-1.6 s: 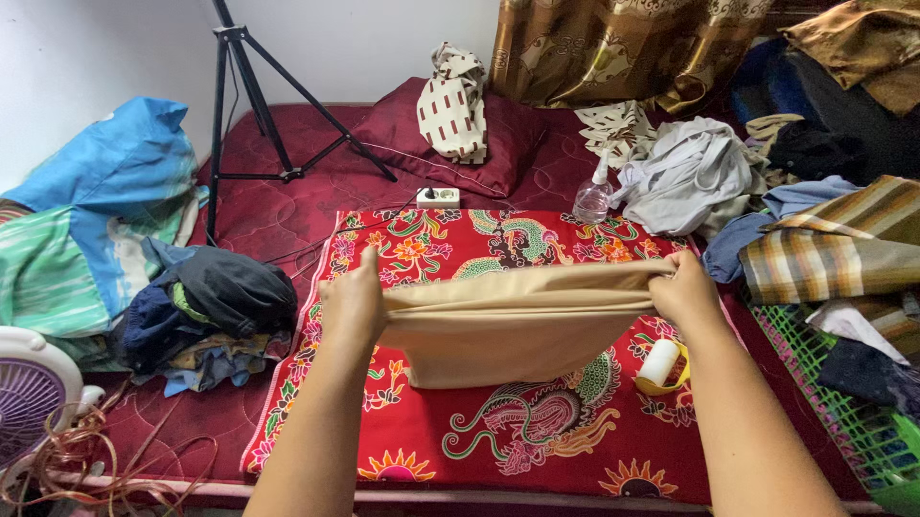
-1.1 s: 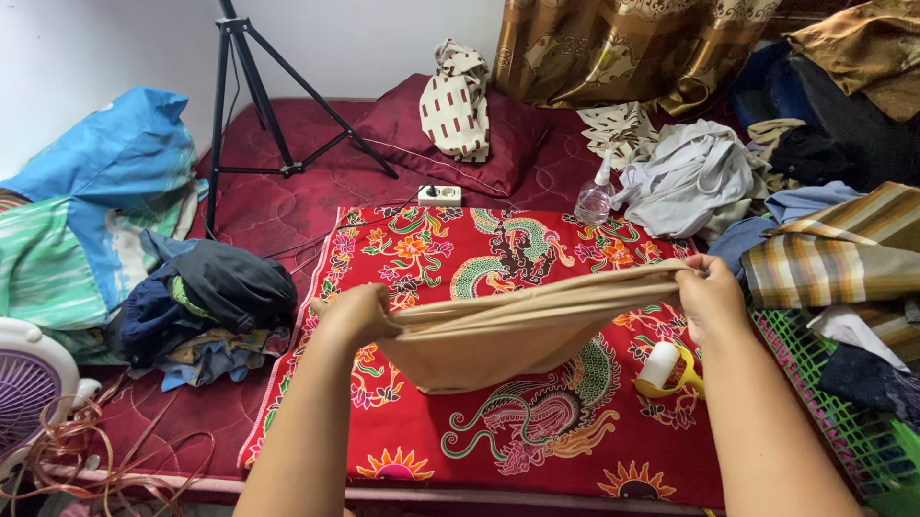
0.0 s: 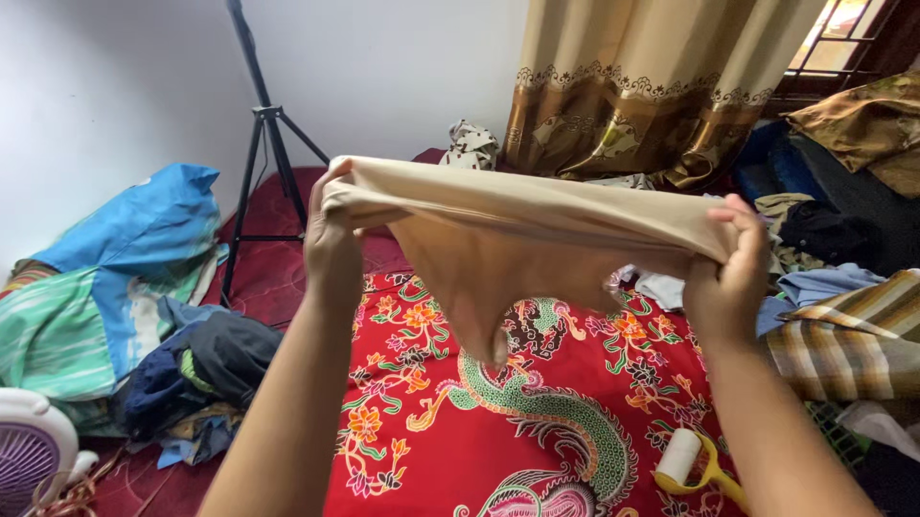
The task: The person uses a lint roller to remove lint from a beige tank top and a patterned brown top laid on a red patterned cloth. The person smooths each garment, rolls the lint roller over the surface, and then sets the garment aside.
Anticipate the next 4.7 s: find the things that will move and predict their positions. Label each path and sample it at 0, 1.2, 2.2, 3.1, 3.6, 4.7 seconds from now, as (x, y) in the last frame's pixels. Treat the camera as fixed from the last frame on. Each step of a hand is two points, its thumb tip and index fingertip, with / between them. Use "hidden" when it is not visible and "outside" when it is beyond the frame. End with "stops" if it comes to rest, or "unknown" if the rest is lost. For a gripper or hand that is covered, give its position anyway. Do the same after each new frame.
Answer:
beige tank top: (525, 247) (502, 389) (500, 412) (505, 404) (511, 395) (511, 392)
yellow lint roller: (683, 460) (683, 460) (683, 460) (573, 446) (493, 477) (714, 461)
left hand: (344, 205)/(347, 169) (367, 492)/(360, 482) (386, 476)/(367, 473) (389, 491)/(385, 493) (381, 489)/(390, 491) (405, 408)/(407, 419)
right hand: (711, 269)/(723, 219) (636, 481)/(632, 465) (613, 501)/(626, 485) (583, 429)/(592, 442) (506, 459)/(514, 475) (710, 439)/(723, 444)

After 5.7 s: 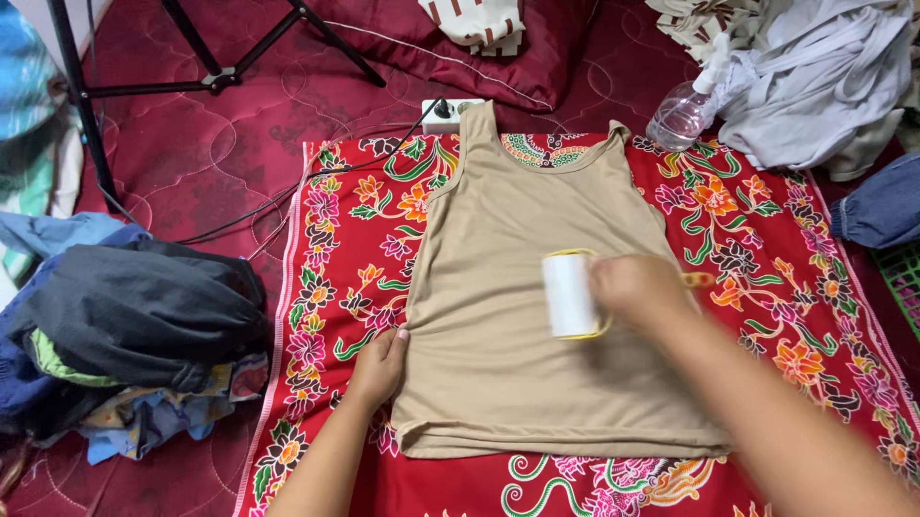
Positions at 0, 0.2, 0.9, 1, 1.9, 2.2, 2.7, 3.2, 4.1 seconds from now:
beige tank top: (535, 304) (558, 302) (541, 308) (540, 305) (549, 385) (557, 352) (561, 375) (542, 377) (551, 358)
yellow lint roller: (575, 294) (424, 348) (733, 333) (718, 345) (822, 398) (475, 426) (777, 324) (492, 330) (589, 258)
left hand: (404, 332)/(409, 346) (401, 333)/(408, 341) (416, 344)/(407, 346) (423, 359)/(408, 357) (406, 441)/(383, 464) (421, 343)/(409, 348) (411, 338)/(407, 350) (394, 341)/(391, 353) (406, 313)/(402, 330)
right hand: (598, 279)/(606, 287) (432, 315)/(450, 339) (746, 376)/(737, 358) (715, 386)/(722, 366) (831, 434)/(849, 416) (489, 387)/(500, 394) (779, 305)/(814, 320) (506, 312)/(507, 307) (610, 238)/(613, 240)

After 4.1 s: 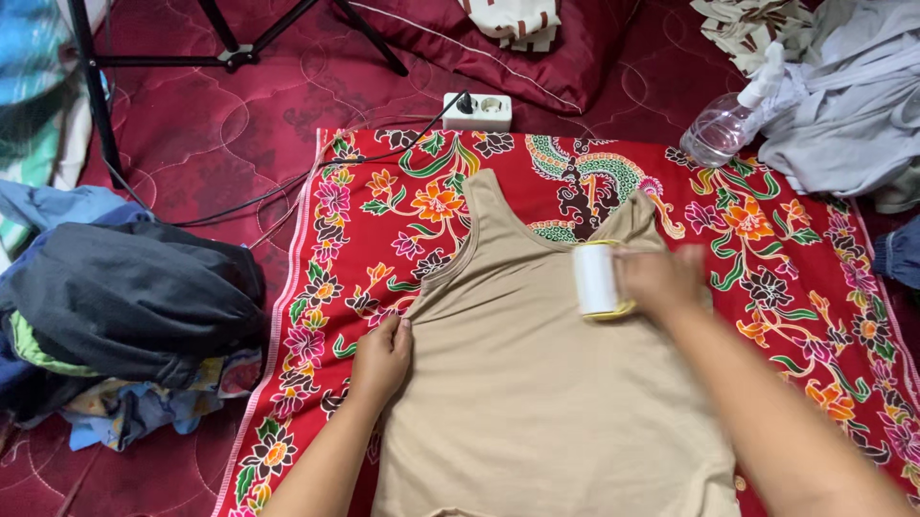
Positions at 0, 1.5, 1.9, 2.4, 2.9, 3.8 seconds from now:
beige tank top: (553, 381) (544, 401) (548, 439) (542, 445) (551, 442) (558, 432)
yellow lint roller: (601, 280) (671, 378) (762, 472) (488, 387) (630, 401) (626, 380)
left hand: (407, 319)/(401, 336) (415, 344)/(405, 351) (395, 418)/(373, 429) (412, 357)/(398, 357) (464, 361)/(459, 329) (485, 381)/(487, 344)
right hand: (623, 261)/(626, 263) (667, 411)/(695, 378) (776, 510)/(775, 469) (493, 360)/(508, 354) (641, 350)/(649, 346) (640, 264)/(646, 257)

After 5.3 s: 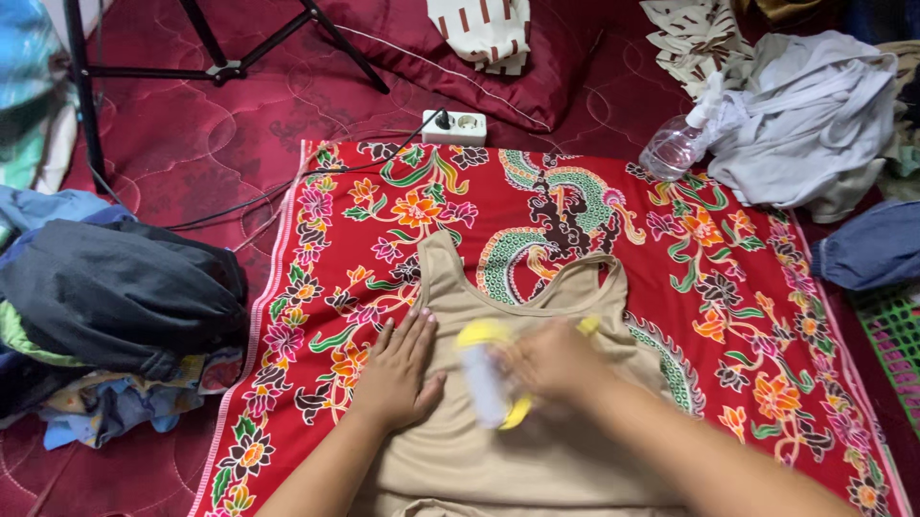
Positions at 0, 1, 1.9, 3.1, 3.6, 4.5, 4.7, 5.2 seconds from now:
beige tank top: (525, 445) (525, 445) (525, 445) outside outside hidden hidden outside
yellow lint roller: (492, 378) (441, 300) (628, 301) outside stops
left hand: (438, 371)/(427, 316) (419, 368)/(382, 314) (408, 355)/(389, 315) outside/(577, 492) (679, 466)/(638, 425) (758, 462)/(748, 364) (756, 394)/(761, 341) (462, 392)/(466, 359)
right hand: (501, 358)/(520, 377) (448, 276)/(468, 286) (641, 266)/(662, 288) (649, 412)/(673, 390) (659, 417)/(652, 383) (821, 453)/(842, 405) (798, 430)/(785, 376) (862, 347)/(832, 320)

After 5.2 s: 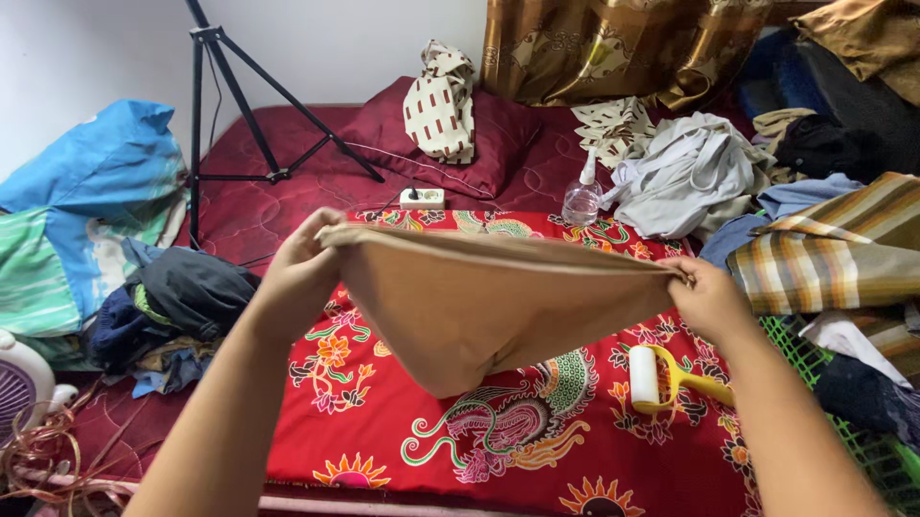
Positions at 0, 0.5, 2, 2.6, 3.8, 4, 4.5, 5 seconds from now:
beige tank top: (489, 302) (492, 239) (487, 321) (485, 310) (487, 301) (491, 305) (496, 304) (495, 314)
yellow lint roller: (653, 378) (653, 378) (655, 383) (528, 344) (470, 354) (632, 345) (415, 343) (640, 321)
left hand: (350, 245)/(353, 233) (346, 179)/(339, 157) (352, 417)/(349, 419) (385, 357)/(380, 367) (376, 352)/(378, 366) (379, 352)/(380, 366) (378, 352)/(377, 368) (390, 358)/(379, 371)
right hand: (670, 284)/(654, 271) (662, 197)/(660, 187) (638, 372)/(657, 346) (540, 326)/(549, 330) (479, 336)/(486, 346) (631, 315)/(648, 330) (421, 319)/(432, 330) (630, 346)/(637, 345)

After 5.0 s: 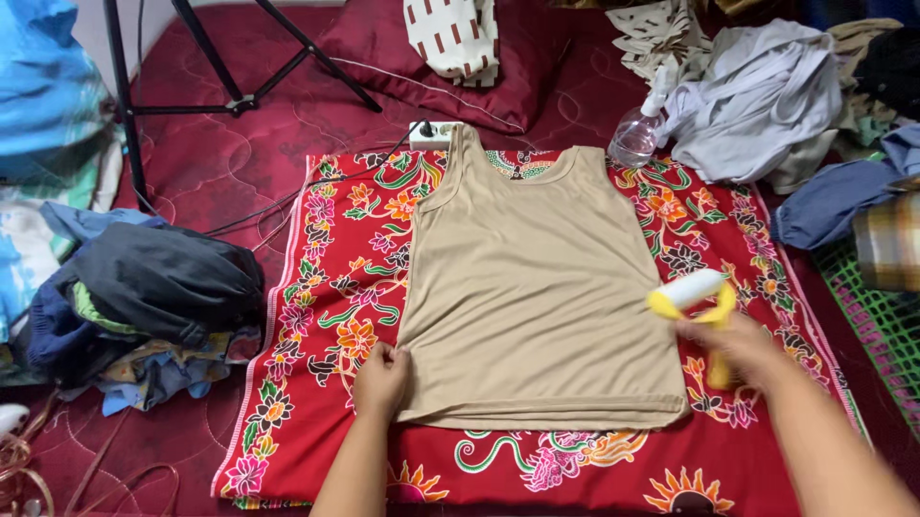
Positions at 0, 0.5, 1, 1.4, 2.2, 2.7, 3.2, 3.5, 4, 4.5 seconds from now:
beige tank top: (532, 294) (523, 298) (525, 362) (539, 376) (538, 367) (541, 347) (532, 359) (536, 344) (528, 349) (514, 350)
yellow lint roller: (691, 296) (663, 333) (692, 419) (516, 382) (503, 318) (695, 285) (463, 313) (699, 281) (459, 290) (528, 240)
left hand: (406, 349)/(392, 362) (397, 359)/(392, 369) (370, 454)/(366, 462) (418, 343)/(403, 357) (416, 325)/(392, 359) (414, 325)/(397, 352) (413, 320)/(395, 347) stops
right hand: (685, 328)/(685, 322) (671, 367)/(678, 354) (743, 452)/(726, 433) (531, 351)/(536, 354) (514, 304)/(518, 296) (681, 259)/(705, 273) (469, 290)/(477, 290) (705, 257)/(727, 263) (458, 272)/(477, 273) (541, 224)/(558, 237)

